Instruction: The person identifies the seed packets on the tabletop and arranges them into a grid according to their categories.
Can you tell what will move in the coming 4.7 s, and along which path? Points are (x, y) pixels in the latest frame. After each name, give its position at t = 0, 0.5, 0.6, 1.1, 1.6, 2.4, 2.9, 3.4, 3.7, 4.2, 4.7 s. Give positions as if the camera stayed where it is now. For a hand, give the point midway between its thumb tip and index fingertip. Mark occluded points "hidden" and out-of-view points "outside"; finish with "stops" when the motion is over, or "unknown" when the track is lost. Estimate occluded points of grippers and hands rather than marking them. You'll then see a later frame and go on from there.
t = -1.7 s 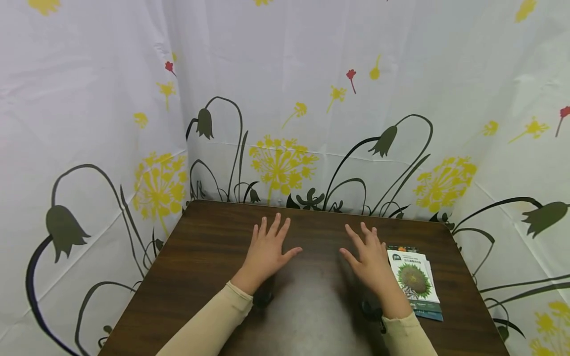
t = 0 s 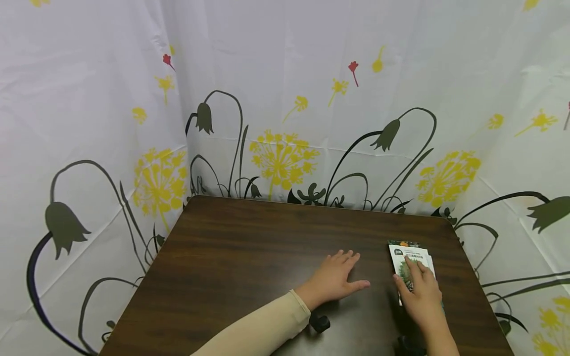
white sunflower seed packet: (415, 274) (415, 274) (415, 274) (415, 274) (414, 275) (411, 272) (408, 271) (403, 270) (396, 269) (384, 268) (373, 273)
left hand: (352, 266) (366, 271) (369, 270) (377, 264) (379, 267) (377, 268) (382, 278) (382, 280) (375, 277) (371, 275) (363, 278)
right hand: (387, 265) (401, 272) (404, 273) (407, 276) (406, 282) (412, 275) (407, 270) (400, 270) (392, 270) (381, 271) (371, 277)

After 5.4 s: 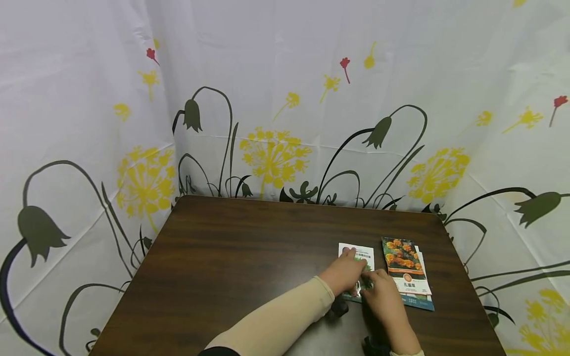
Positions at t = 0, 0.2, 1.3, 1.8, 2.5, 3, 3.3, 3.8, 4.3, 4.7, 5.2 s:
white sunflower seed packet: (357, 272) (354, 272) (329, 260) (315, 252) (300, 244) (286, 238) (282, 235) (276, 230) (273, 225) stops
left hand: (349, 279) (345, 278) (324, 264) (313, 257) (298, 248) (284, 244) (280, 239) (274, 233) (269, 230) (268, 228) (270, 225)
right hand: (350, 281) (346, 283) (322, 271) (311, 262) (297, 250) (284, 246) (279, 244) (271, 235) (266, 231) stops

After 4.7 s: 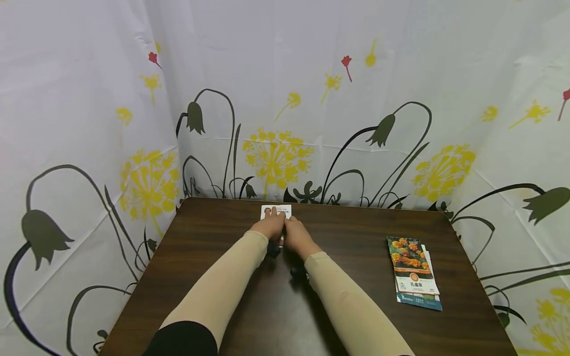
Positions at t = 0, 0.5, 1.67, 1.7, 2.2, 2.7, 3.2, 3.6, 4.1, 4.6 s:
right hand: (270, 231) (271, 230) (279, 252) (280, 251) (318, 244) (357, 247) (392, 262) (400, 271) stops

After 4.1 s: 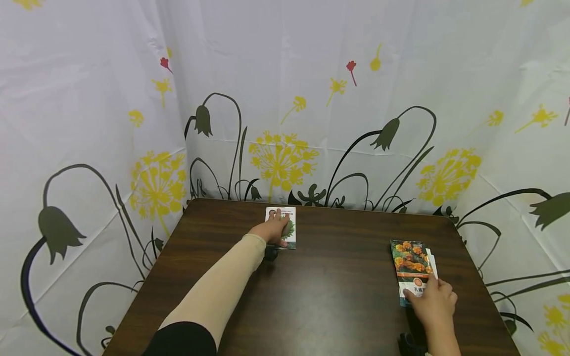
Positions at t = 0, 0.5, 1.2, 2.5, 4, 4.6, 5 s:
orange marigold seed packet: (414, 270) (416, 269) (413, 271) (387, 267) (372, 268) (366, 263) (359, 257)
right hand: (406, 281) (405, 277) (405, 274) (378, 274) (362, 276) (349, 269) (341, 262)

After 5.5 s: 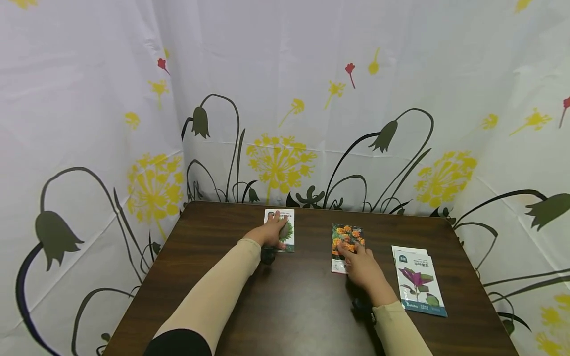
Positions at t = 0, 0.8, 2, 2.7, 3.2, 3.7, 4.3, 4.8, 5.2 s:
orange marigold seed packet: (348, 249) (330, 234) (321, 232) stops
right hand: (330, 253) (314, 238) (305, 235) (305, 237) (304, 238) (300, 239) (306, 240) (322, 242) (339, 243)

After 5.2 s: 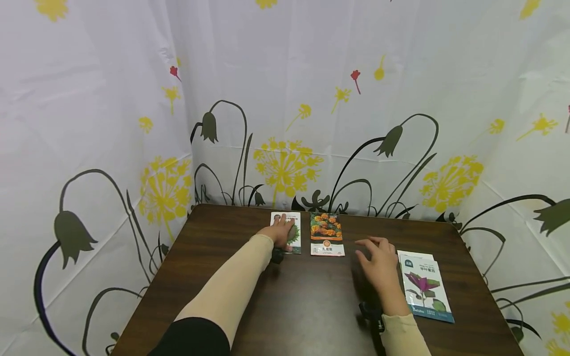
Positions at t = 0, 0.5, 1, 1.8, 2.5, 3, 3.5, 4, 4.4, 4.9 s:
magenta water lily seed packet: (425, 286) (425, 286) (425, 286) (423, 284) (424, 286) (424, 285) (405, 285) (388, 287) (375, 287) (366, 292)
right hand: (345, 246) (365, 257) (385, 268) (411, 282) (413, 285) (419, 277) (389, 271) (366, 282) (356, 284) (345, 289)

